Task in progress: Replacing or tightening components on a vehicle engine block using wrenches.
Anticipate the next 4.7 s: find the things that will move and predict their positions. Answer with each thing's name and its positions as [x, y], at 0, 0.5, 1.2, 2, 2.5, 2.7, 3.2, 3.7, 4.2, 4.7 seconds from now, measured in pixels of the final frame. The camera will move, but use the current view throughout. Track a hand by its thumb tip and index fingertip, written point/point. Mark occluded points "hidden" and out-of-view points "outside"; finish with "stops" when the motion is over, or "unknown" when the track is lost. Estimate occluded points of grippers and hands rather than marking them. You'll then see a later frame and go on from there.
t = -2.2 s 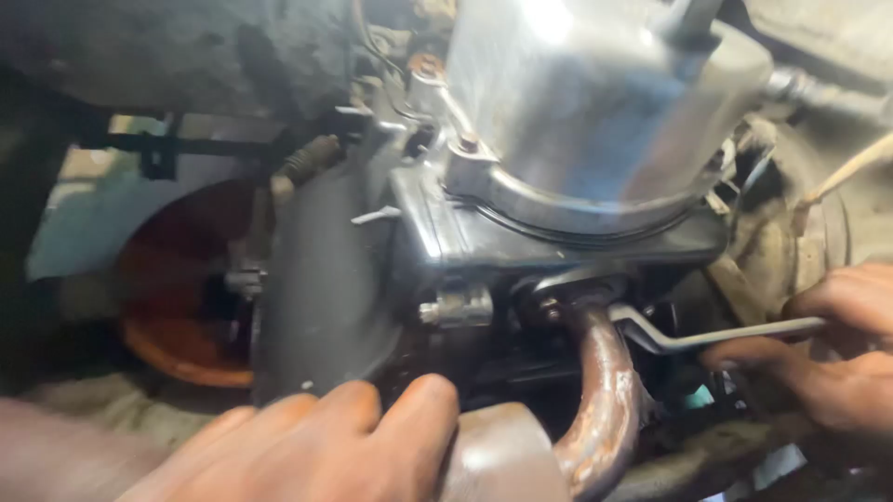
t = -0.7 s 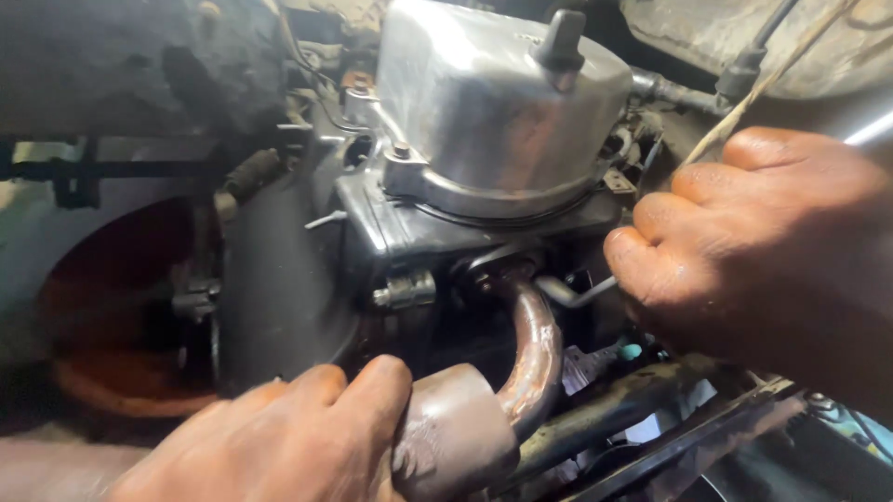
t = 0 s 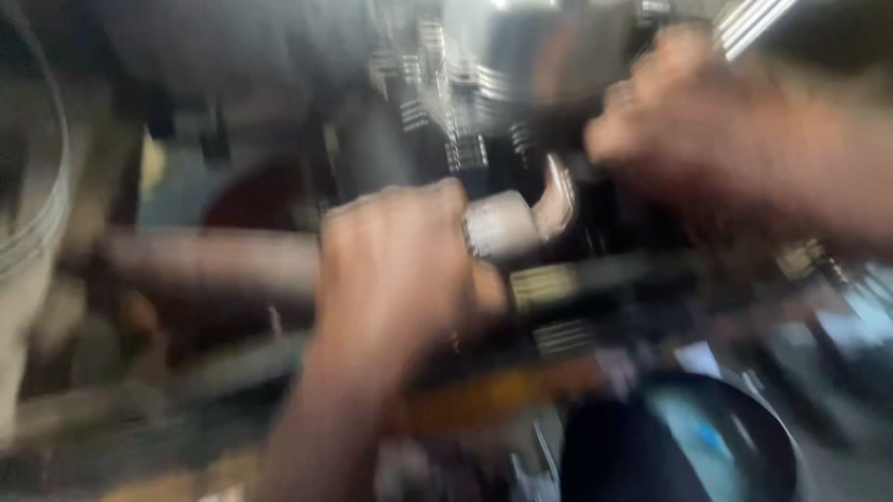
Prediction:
offset ring wrench: [691, 81] [551, 298] [444, 463] [444, 463] [444, 463] [444, 463] hidden hidden hidden hidden
offset ring wrench: hidden hidden [504, 483] outside outside [612, 457] [838, 108] [532, 38] [758, 130] [602, 82]
left hand: [478, 283]/[451, 250] [441, 269]/[418, 221] [448, 275]/[411, 231] [448, 282]/[421, 231] [450, 271]/[420, 234] [457, 297]/[431, 259] [453, 324]/[423, 286] [450, 341]/[424, 301] [489, 272]/[458, 232] [451, 262]/[459, 240]

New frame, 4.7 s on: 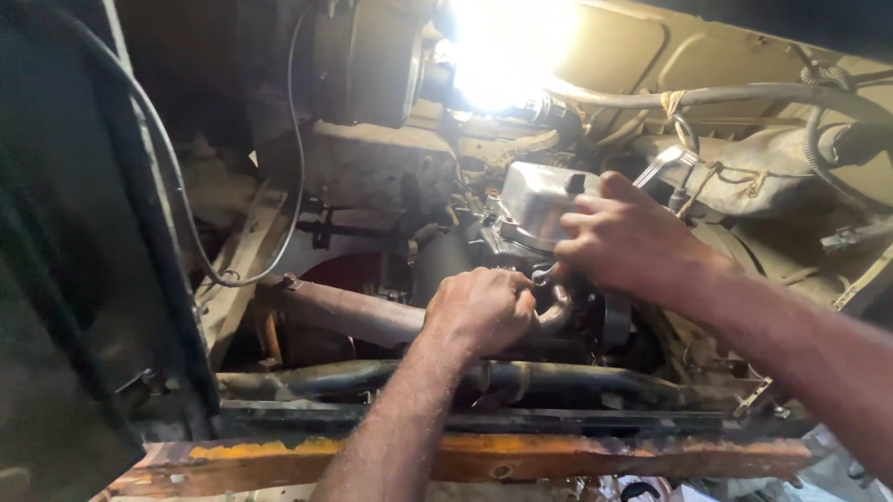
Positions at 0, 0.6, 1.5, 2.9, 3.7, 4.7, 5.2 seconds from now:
offset ring wrench: [618, 209] [600, 199] [599, 202] [643, 269] [518, 184] [586, 208] [607, 319]
left hand: [523, 297]/[529, 292] [565, 331]/[519, 316] [560, 341]/[541, 284] [557, 342]/[521, 317] [558, 341]/[526, 315] [549, 328]/[527, 306] [558, 321]/[533, 310]
right hand: [560, 281]/[569, 265] [565, 263]/[598, 223] [581, 241]/[609, 227] [599, 278]/[641, 277] [550, 234]/[562, 220] [629, 236]/[648, 219] unknown

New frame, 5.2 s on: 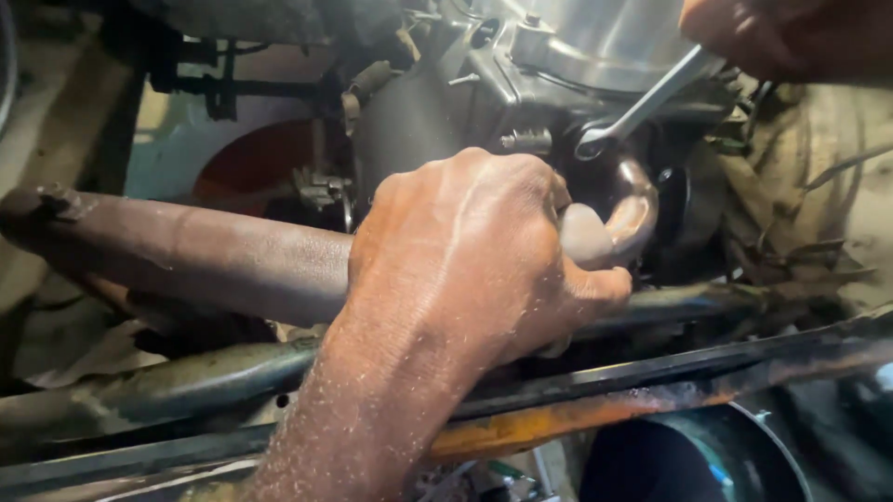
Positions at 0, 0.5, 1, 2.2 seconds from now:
offset ring wrench: hidden outside hidden [822, 111]
offset ring wrench: [672, 259] [681, 414] outside hidden
left hand: [605, 281]/[549, 252] [582, 282]/[525, 215] [550, 263]/[527, 216] [558, 288]/[524, 235]

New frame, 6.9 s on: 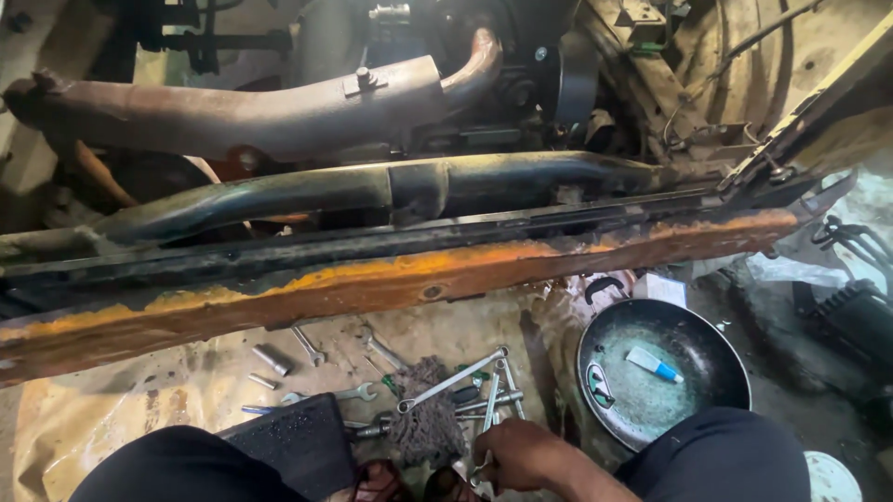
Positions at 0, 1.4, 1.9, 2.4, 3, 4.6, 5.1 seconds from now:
dark metal bolt with washers: hidden hidden hidden [343, 445] [492, 397] hidden hidden
right hand: [487, 480]/[486, 466] [492, 468]/[484, 456] [493, 460]/[487, 446] [467, 421]/[453, 406] [486, 419]/[493, 388] [364, 477]/[360, 481] [346, 477]/[305, 461]

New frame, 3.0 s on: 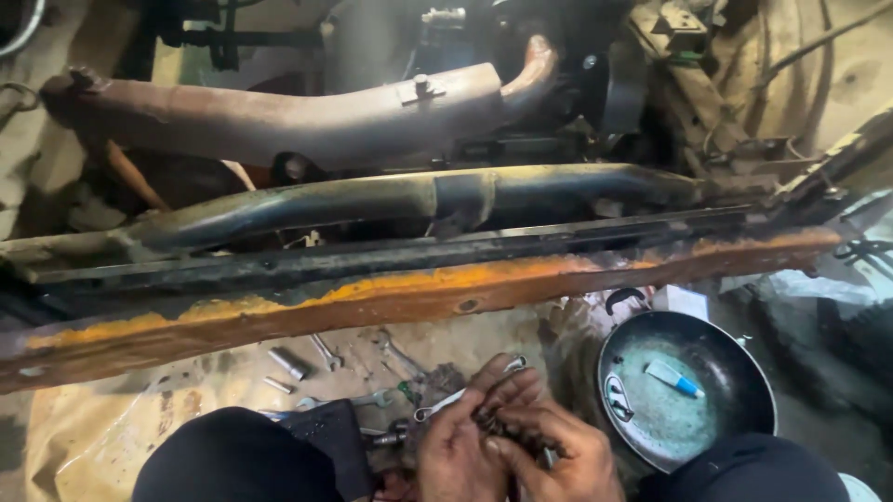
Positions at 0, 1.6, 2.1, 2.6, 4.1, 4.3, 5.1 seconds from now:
dark metal bolt with washers: [505, 427] hidden hidden hidden [529, 429] [530, 425] [508, 440]
right hand: [499, 449]/[506, 416] outside outside/[310, 493] [562, 459]/[564, 432] [571, 424]/[553, 410] [569, 426]/[550, 409] [518, 451]/[511, 438]

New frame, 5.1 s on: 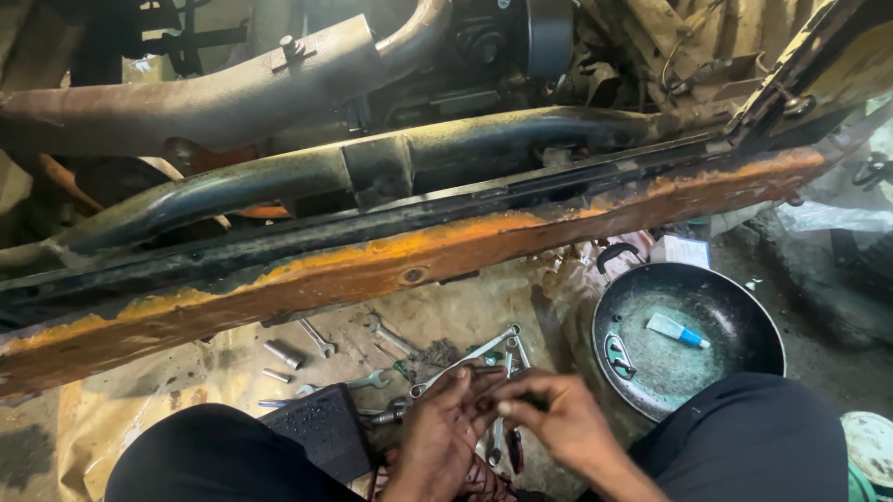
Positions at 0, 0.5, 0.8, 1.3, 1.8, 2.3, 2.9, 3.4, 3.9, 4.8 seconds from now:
dark metal bolt with washers: [488, 395] [488, 382] [476, 338] [475, 290] [483, 299] [492, 298] [480, 305] [484, 296] [489, 300] [488, 291]
small metal nut: hidden [492, 401] [507, 399] [521, 370] hidden hidden hidden hidden hidden hidden
left hand: [460, 372]/[481, 369] [475, 373]/[489, 366] [477, 351]/[476, 332] [458, 306]/[461, 284] [469, 306]/[481, 291] [477, 301]/[485, 285] [471, 316]/[469, 301] [470, 302]/[480, 290] [472, 296]/[486, 289] [483, 300]/[482, 282]
right hand: [505, 405]/[499, 394] [488, 415]/[492, 397] [505, 411]/[504, 394] [529, 351]/[517, 354] [515, 245]/[502, 255] [521, 242]/[505, 243] [524, 248]/[516, 254] [513, 249]/[503, 253] [512, 249]/[490, 272] [581, 186]/[560, 188]

